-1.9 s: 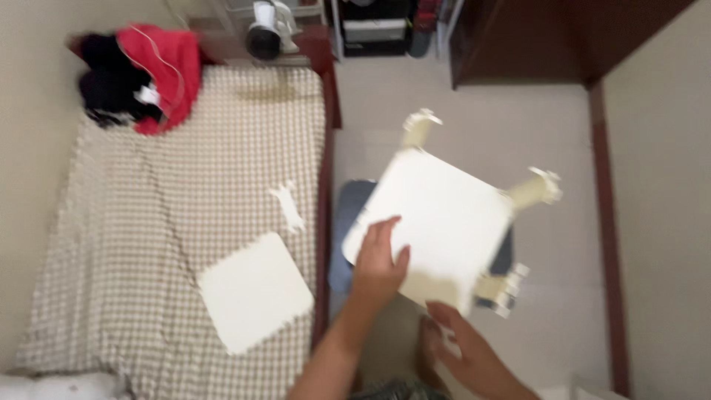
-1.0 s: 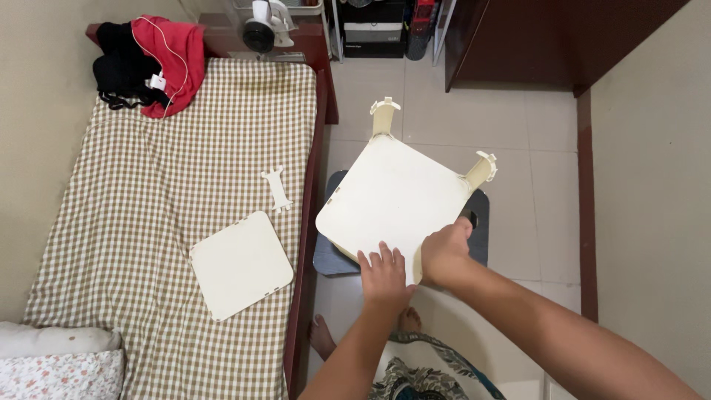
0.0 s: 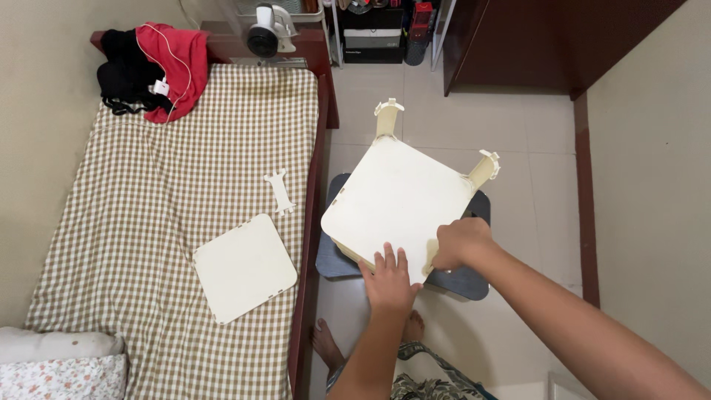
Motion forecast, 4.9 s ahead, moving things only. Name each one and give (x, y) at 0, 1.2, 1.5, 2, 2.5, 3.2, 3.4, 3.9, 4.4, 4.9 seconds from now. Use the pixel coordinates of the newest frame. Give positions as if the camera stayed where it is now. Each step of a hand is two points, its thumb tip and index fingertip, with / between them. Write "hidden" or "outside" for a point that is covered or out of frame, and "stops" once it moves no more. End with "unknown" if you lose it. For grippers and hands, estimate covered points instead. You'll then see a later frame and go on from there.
cream plastic corner post: (432, 254) (424, 217) (399, 222) (416, 272) (413, 269) (410, 272) (411, 271) (410, 272) (410, 271) (410, 247)
cream plastic corner post: (483, 169) (483, 169) (483, 169) (470, 189) (469, 190) (473, 189) (473, 192) (473, 191) (469, 195) (469, 168)
left hand: (420, 287)/(398, 248) (425, 221)/(439, 221) (430, 228)/(422, 230) (422, 291)/(410, 263) (406, 264)/(407, 266) (419, 295)/(404, 272) (420, 294)/(405, 268) (420, 297)/(404, 271) (420, 297)/(402, 269) (427, 250)/(407, 235)
right hand: (445, 270)/(451, 256) (436, 243)/(434, 209) (458, 218)/(450, 190) (482, 185)/(478, 176) (480, 184)/(480, 184) (484, 186)/(482, 185) (486, 185)/(484, 185) (492, 187)/(487, 185) (485, 188)/(484, 188) (474, 181)/(469, 160)

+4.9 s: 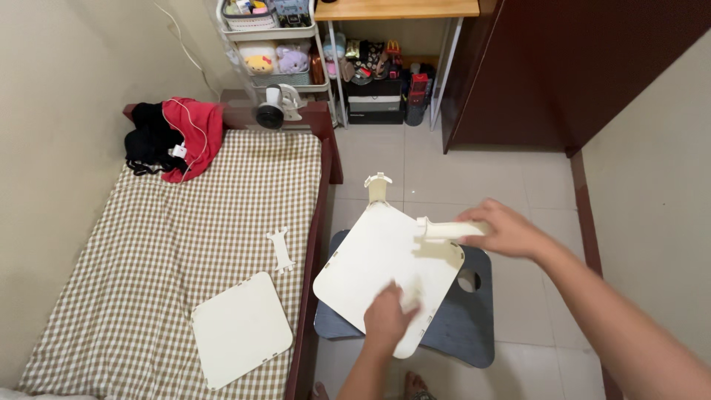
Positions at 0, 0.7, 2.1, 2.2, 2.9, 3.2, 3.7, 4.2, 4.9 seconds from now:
cream square shelf panel: (388, 276) (385, 277) (392, 269) (392, 270) (390, 263) (387, 259) (357, 232) stops
cream plastic corner post: (404, 304) (335, 247) (335, 256) (336, 257) (340, 254) (341, 254) (304, 223) (206, 252) (218, 265)
cream plastic corner post: (455, 230) (348, 242) (359, 264) (360, 264) (362, 260) (362, 259) (326, 228) (227, 258) (244, 269)
cream plastic corner post: (378, 189) (378, 189) (388, 201) (388, 202) (387, 199) (381, 196) (341, 173) (299, 234) (273, 239)
cream plastic tiered rack: (388, 291) (382, 292) (386, 284) (387, 285) (390, 284) (390, 283) (391, 260) stops
left hand: (421, 308)/(401, 292) (356, 226)/(364, 234) (364, 302)/(356, 271) (364, 304)/(356, 272) (364, 301)/(358, 269) (363, 300)/(356, 270) (347, 256)/(337, 248) (240, 265)/(250, 262) (256, 280)/(256, 281)
right hand: (461, 242)/(456, 221) (386, 226)/(377, 219) (385, 200)/(391, 200) (386, 201)/(392, 199) (387, 199)/(394, 201) (380, 197)/(386, 201) (344, 183)/(350, 175) (310, 242)/(309, 237) (294, 249)/(297, 235)

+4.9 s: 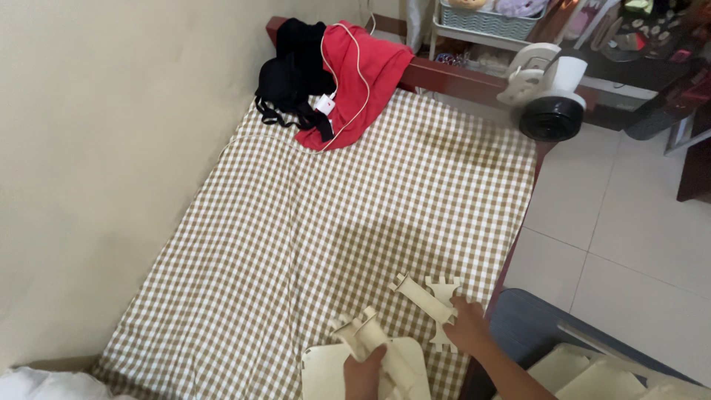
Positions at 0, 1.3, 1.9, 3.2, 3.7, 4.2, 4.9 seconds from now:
cream plastic corner post: (358, 347) (395, 294) (396, 325) (406, 308) stops
cream plastic corner post: (383, 350) (417, 305) (429, 350) (444, 328) stops
cream plastic corner post: (424, 300) (436, 288) stops
cream plastic tiered rack: (594, 378) (594, 378) (594, 378) outside outside outside outside
left hand: (382, 347)/(376, 340) (411, 315)/(386, 304) (457, 385)/(444, 339) outside outside outside outside
right hand: (444, 322)/(452, 298) (445, 337)/(464, 296) outside outside outside outside outside

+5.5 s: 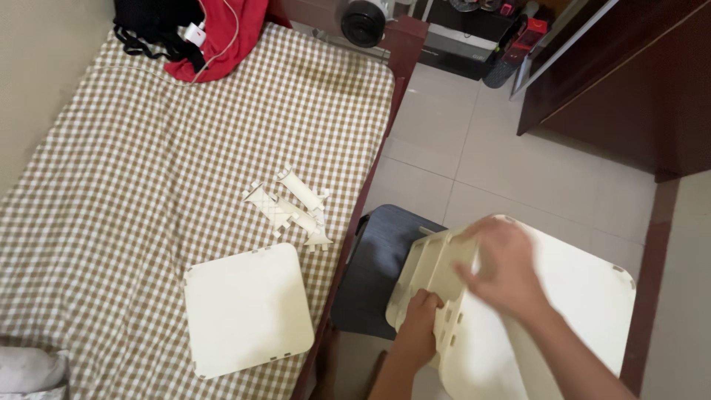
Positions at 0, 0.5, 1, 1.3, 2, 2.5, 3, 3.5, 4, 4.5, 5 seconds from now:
cream square shelf panel: (539, 317) (537, 307) (531, 302) (534, 300) (534, 320) (523, 332) (543, 322) (524, 297) (523, 304) (527, 314) (524, 307)
cream plastic tiered rack: (444, 294) (436, 293) (432, 314) (435, 311) (441, 322) (440, 329) (456, 319) (422, 275) (428, 302) (429, 312) (429, 311)
left hand: (446, 321)/(444, 304) (442, 362)/(450, 333) (444, 272)/(446, 252) (443, 273)/(445, 257) (445, 274)/(446, 264) (441, 277)/(444, 264) (438, 280)/(432, 268) (422, 361)/(423, 330) (423, 249)/(427, 220) (454, 250)/(451, 243) (448, 248)/(450, 242)
right hand: (459, 266)/(465, 241) (440, 272)/(439, 207) (443, 239)/(452, 251) (444, 234)/(460, 264) (440, 241)/(453, 263) (441, 239)/(452, 263) (443, 252)/(465, 273) (415, 326)/(450, 330) (453, 216)/(459, 209) (451, 214)/(456, 238) (450, 213)/(458, 241)

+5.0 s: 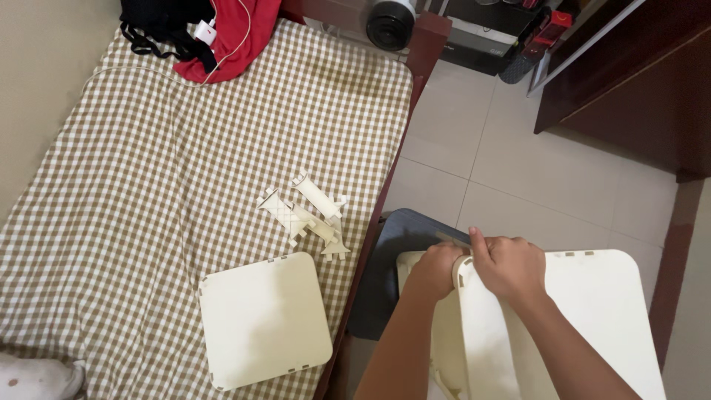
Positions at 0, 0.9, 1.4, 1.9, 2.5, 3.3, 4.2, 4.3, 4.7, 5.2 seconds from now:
cream square shelf panel: (555, 337) (542, 328) (527, 318) (541, 306) (533, 310) (541, 325) (584, 395) (584, 395) (584, 395) (508, 328)
cream plastic tiered rack: (449, 333) (437, 322) (435, 287) (445, 309) (438, 310) (438, 323) (509, 392) (509, 392) (509, 392) (490, 372)
left hand: (468, 265)/(469, 258) (442, 264)/(435, 256) (438, 332)/(421, 323) (437, 278)/(435, 233) (449, 287)/(453, 258) (435, 281)/(437, 251) (503, 364)/(478, 334) (515, 363)/(507, 346) (625, 377)/(629, 369) (503, 392)/(504, 390)
right hand: (473, 230)/(479, 259) (504, 237)/(509, 227) (540, 220)/(535, 233) (474, 205)/(499, 219) (469, 219)/(499, 239) (477, 216)/(503, 242) (540, 393)/(549, 358) outside/(546, 362) outside/(616, 394) outside/(578, 394)

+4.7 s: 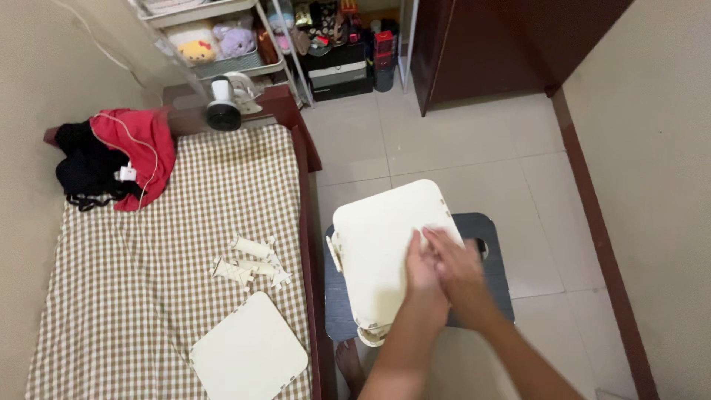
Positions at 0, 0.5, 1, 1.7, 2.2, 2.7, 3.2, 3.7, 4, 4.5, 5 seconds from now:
cream square shelf panel: (398, 253) (406, 249) (406, 248) (412, 246) (413, 246) (419, 241) (441, 188) (466, 212) (458, 201) (433, 171) (411, 156)
cream plastic tiered rack: (383, 287) (400, 284) (400, 283) (406, 279) (412, 277) stops
cream flared side support: hidden hidden hidden hidden hidden (460, 194) (497, 193) (558, 190) (514, 172) (469, 186) (450, 180)
left hand: (413, 228)/(440, 224) (430, 295)/(435, 295) (431, 297)/(433, 290) (441, 288)/(441, 285) (444, 289)/(442, 285) (440, 273)/(446, 268) (453, 250)/(454, 249) (414, 269)/(424, 268) (373, 237)/(319, 218) (411, 225)/(431, 157) (391, 226)/(412, 155)
right hand: (433, 282)/(430, 243) (463, 296)/(468, 264) (466, 293)/(469, 271) (470, 294)/(472, 271) (474, 293)/(476, 269) (471, 294)/(476, 273) (483, 288)/(495, 254) (535, 202)/(553, 166) (492, 183)/(511, 171) (444, 207)/(465, 183) (451, 195)/(449, 159)

